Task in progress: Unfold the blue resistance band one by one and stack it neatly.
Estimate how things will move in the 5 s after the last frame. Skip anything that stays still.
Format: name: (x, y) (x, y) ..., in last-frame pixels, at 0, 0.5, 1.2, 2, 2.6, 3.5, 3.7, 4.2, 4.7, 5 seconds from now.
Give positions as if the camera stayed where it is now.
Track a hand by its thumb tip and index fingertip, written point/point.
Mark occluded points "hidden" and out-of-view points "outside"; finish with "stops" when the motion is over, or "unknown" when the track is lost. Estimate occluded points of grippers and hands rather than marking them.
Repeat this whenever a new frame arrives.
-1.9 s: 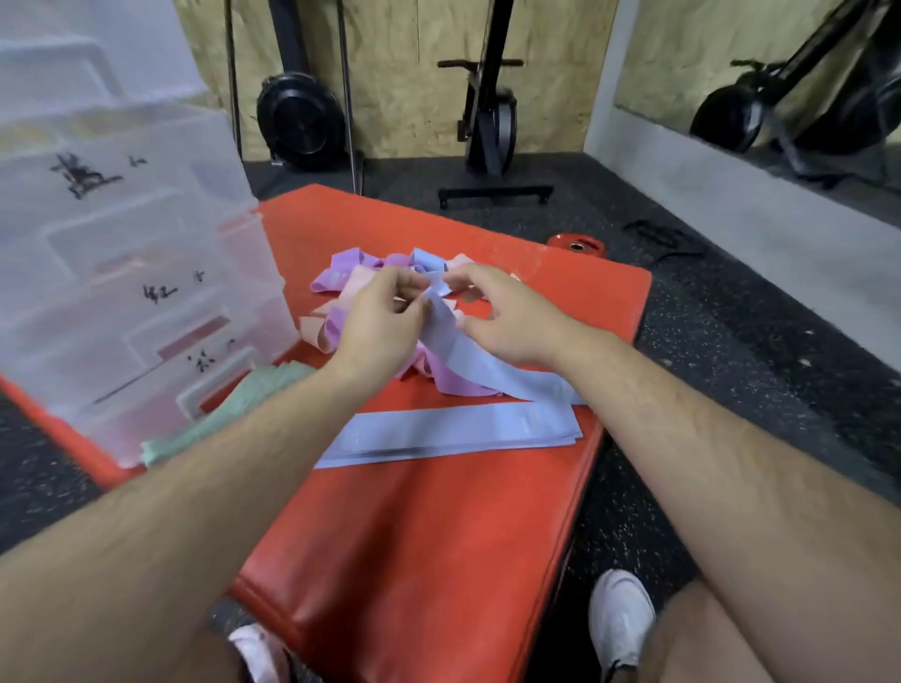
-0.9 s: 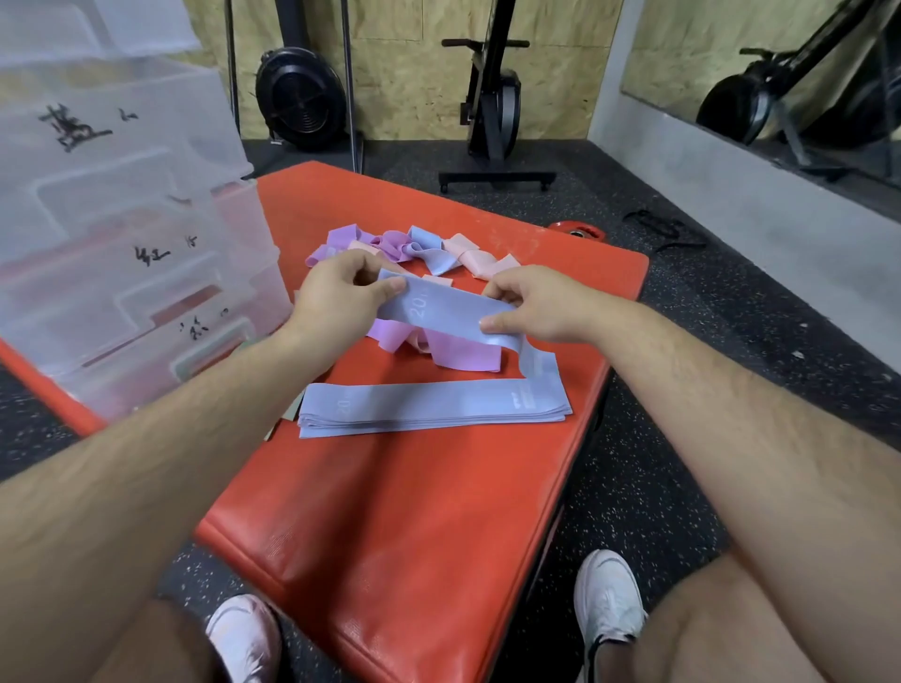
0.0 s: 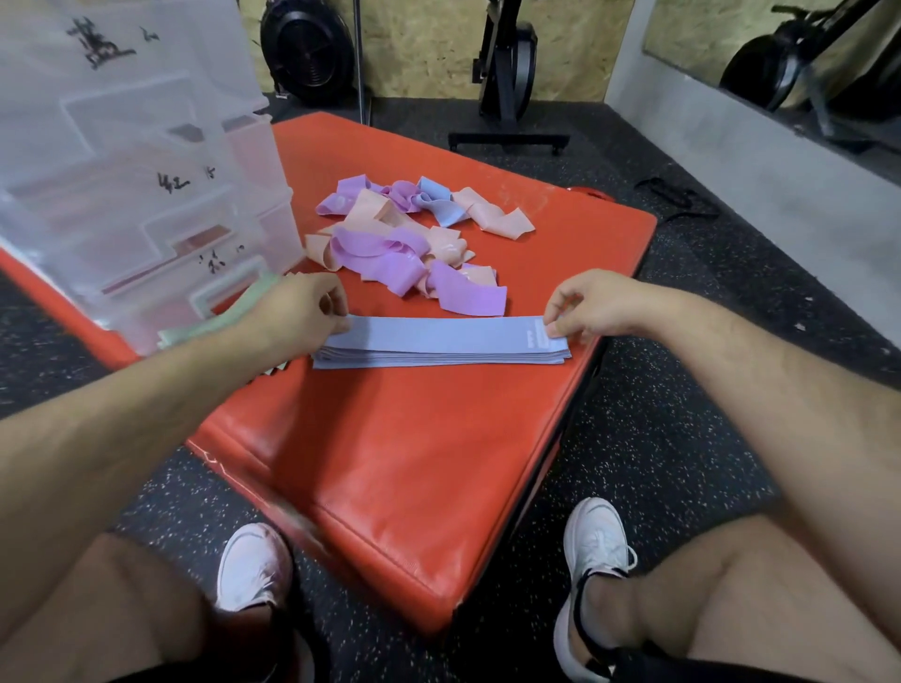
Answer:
blue resistance band: (439, 201) (439, 201) (439, 201) (442, 190) (463, 125) (468, 238) (465, 258) (428, 271) (438, 272) (439, 277)
left hand: (347, 326)/(339, 317) (346, 327)/(340, 330) (419, 262)/(408, 279) (460, 234)/(459, 240) (459, 75)/(447, 118) (429, 153)/(424, 153) (419, 184)/(412, 189) (389, 225)/(376, 197) (368, 231)/(353, 243) (346, 247)/(330, 257)
right hand: (552, 334)/(550, 327) (546, 340)/(543, 337) (478, 255)/(477, 261) (476, 227)/(471, 217) (481, 172)/(487, 126) (430, 200)/(436, 190) (429, 237)/(448, 225) (400, 240)/(414, 217) (427, 273)/(442, 275) (486, 289)/(499, 278)

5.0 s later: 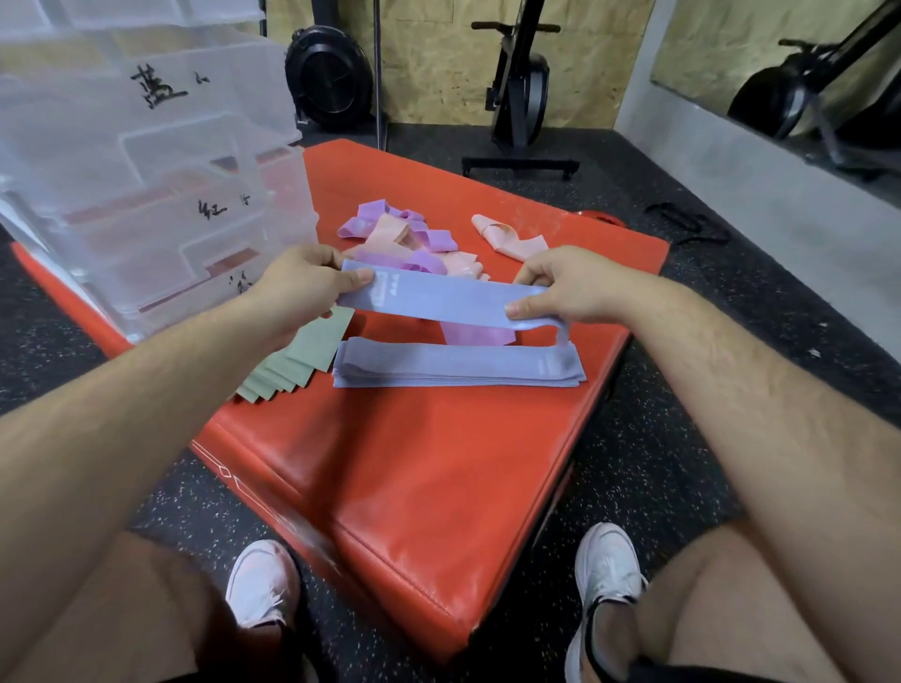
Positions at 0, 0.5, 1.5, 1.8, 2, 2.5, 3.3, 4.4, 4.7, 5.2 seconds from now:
blue resistance band: (458, 300) (472, 331) (465, 360) hidden hidden hidden hidden hidden hidden hidden
stack of blue resistance bands: (459, 368) (459, 368) (459, 368) (468, 364) (462, 364) (465, 364) (514, 373) (464, 352) (448, 359) (451, 365)
left hand: (370, 271)/(355, 281) (363, 307)/(347, 316) (356, 348)/(358, 346) (442, 375)/(438, 346) (444, 385)/(444, 358) (446, 385)/(457, 357) (508, 324)/(515, 336) (448, 324)/(455, 318) (428, 336)/(420, 318) (415, 349)/(436, 353)
right hand: (504, 313)/(516, 303) (563, 341)/(571, 309) (565, 365)/(559, 357) (562, 358)/(554, 333) (556, 363)/(557, 346) (544, 365)/(559, 366) (534, 322)/(534, 319) (494, 383)/(491, 342) (488, 383)/(482, 350) (484, 348)/(482, 345)

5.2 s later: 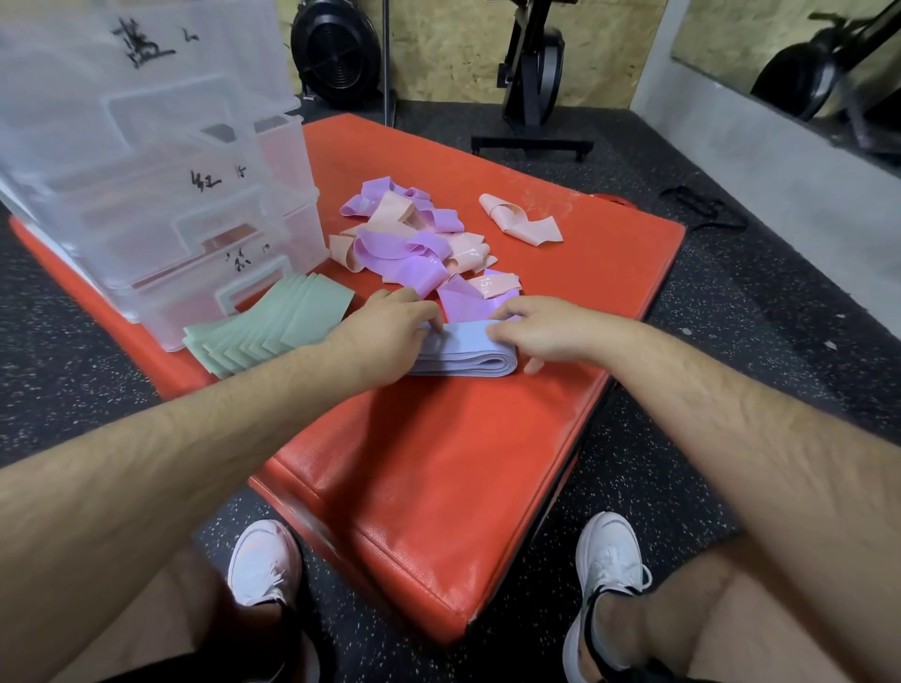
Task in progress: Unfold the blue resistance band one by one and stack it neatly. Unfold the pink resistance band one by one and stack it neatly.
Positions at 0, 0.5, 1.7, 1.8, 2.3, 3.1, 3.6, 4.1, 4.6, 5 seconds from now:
stack of blue resistance bands: (453, 349) (458, 357) (390, 325) (370, 318) (368, 295) (300, 315) (295, 328) (253, 297) (255, 327) (259, 336)
stack of green resistance bands: (270, 323) (270, 323) (270, 323) (270, 323) (294, 336) (249, 327) (241, 321) (252, 290) stops
left hand: (416, 333)/(439, 337) (467, 375)/(455, 319) (396, 336)/(399, 323) (380, 328)/(385, 318) (329, 307)/(330, 288) (272, 334)/(299, 309) (270, 303)/(281, 305) (265, 235)/(282, 253) (302, 352)/(308, 310) (318, 332)/(308, 316)
right hand: (488, 332)/(487, 330) (480, 373)/(495, 343) (422, 306)/(418, 300) (401, 299)/(402, 287) (393, 269)/(417, 253) (334, 285)/(357, 266) (338, 310)/(369, 288) (308, 282)/(321, 269) (298, 305)/(341, 286) (333, 313)/(334, 291)

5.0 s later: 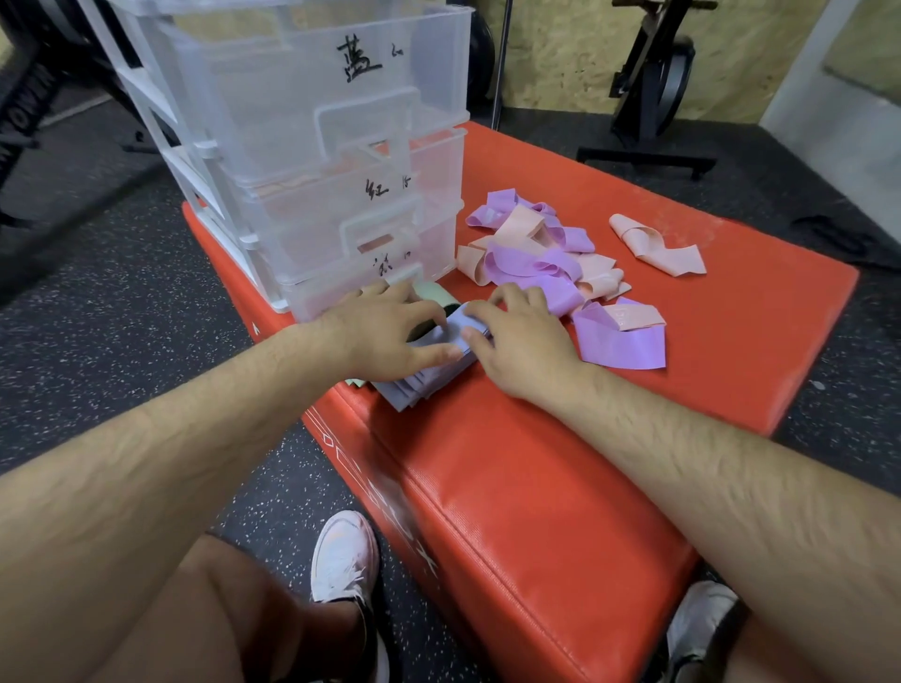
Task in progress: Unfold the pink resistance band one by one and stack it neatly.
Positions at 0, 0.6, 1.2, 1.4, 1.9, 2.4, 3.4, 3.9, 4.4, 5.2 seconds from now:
stack of blue resistance bands: (436, 359) (441, 363) (443, 346) stops
pink resistance band: (633, 315) (633, 315) (625, 314) (628, 314) (641, 286) (707, 133) (664, 239) (630, 190) (551, 265) (596, 263)
purple resistance band: (619, 342) (619, 342) (619, 342) (619, 342) (638, 341) (670, 250) (627, 334) stops
left hand: (457, 349)/(442, 328) (479, 334)/(471, 297) (608, 328)/(616, 295) (622, 319)/(615, 302) (630, 311)/(628, 279) (662, 182)/(659, 133) (667, 190)/(669, 187) (607, 129)/(601, 136) (560, 185)/(558, 186) (508, 188)/(505, 191)
right hand: (466, 328)/(467, 305) (483, 317)/(483, 289) (641, 336)/(630, 335) (653, 325)/(646, 334) (665, 299)/(654, 300) (787, 107)/(788, 36) (683, 212)/(704, 156) (662, 258)/(662, 252) (668, 272)/(653, 255) (662, 333)/(666, 320)

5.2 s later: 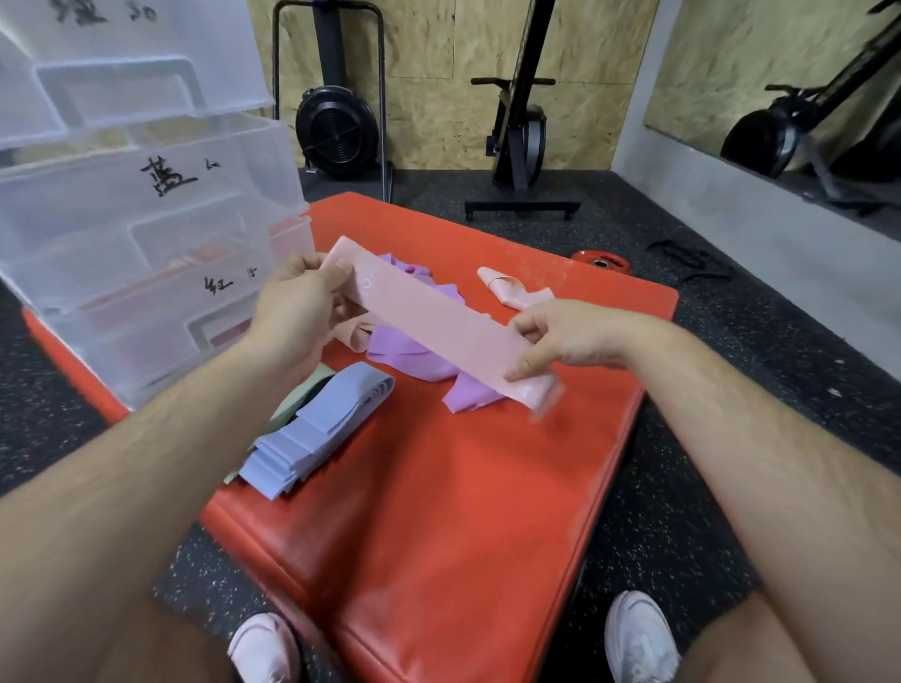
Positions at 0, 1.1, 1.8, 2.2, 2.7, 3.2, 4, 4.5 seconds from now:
pink resistance band: (439, 324) (473, 448) (477, 449) stops
pink resistance band: (512, 292) (512, 292) (512, 292) (512, 292) (517, 290) (542, 271) (503, 311) (457, 335)
left hand: (345, 269)/(343, 273) (357, 437)/(370, 437) (399, 436)/(398, 437) (521, 322)/(526, 302) (506, 326)/(512, 301) (528, 299)/(531, 264) (478, 251)/(478, 233) (443, 273)/(439, 259)
right hand: (504, 378)/(509, 365) (570, 441)/(565, 438) (545, 419)/(549, 414) (540, 323)/(526, 311) (538, 328)/(531, 310) (568, 280)/(567, 250) (559, 252)/(537, 249) (455, 274)/(449, 273)

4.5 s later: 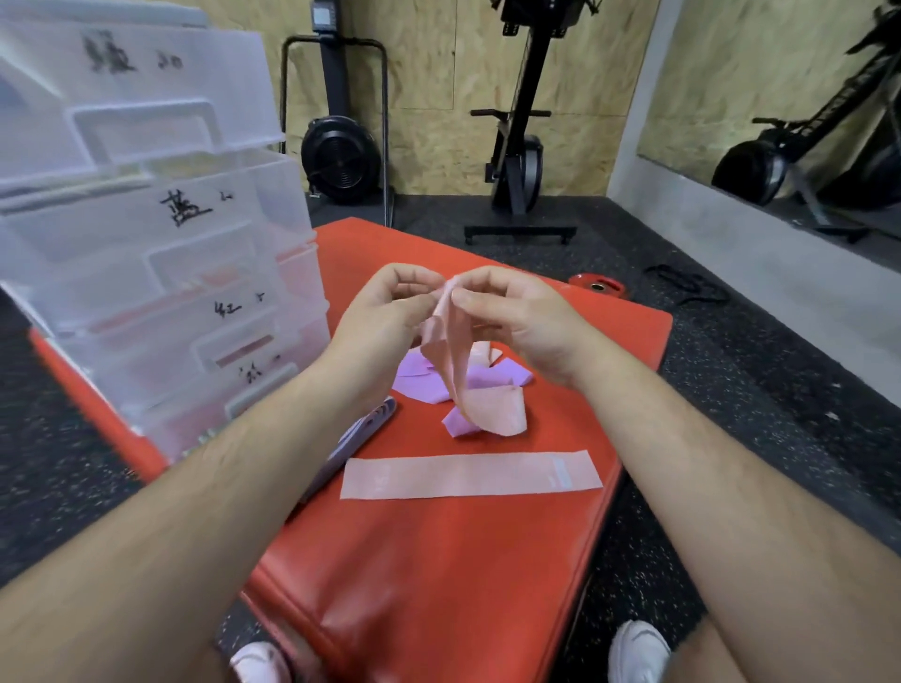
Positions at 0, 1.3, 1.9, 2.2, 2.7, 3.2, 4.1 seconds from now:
pink resistance band: (458, 359) (460, 366) (471, 432) (476, 461) (476, 470) (476, 473) (466, 472)
left hand: (444, 299)/(441, 286) (396, 319)/(396, 330) (356, 413)/(344, 418) (360, 440)/(364, 427) (352, 459)/(369, 453) (357, 458)/(362, 462) (457, 353)/(457, 340)
right hand: (456, 300)/(450, 299) (486, 388)/(500, 387) (595, 436)/(591, 428) (594, 459)/(593, 435) (587, 466)/(589, 449) (586, 472)/(589, 464) (474, 354)/(462, 364)

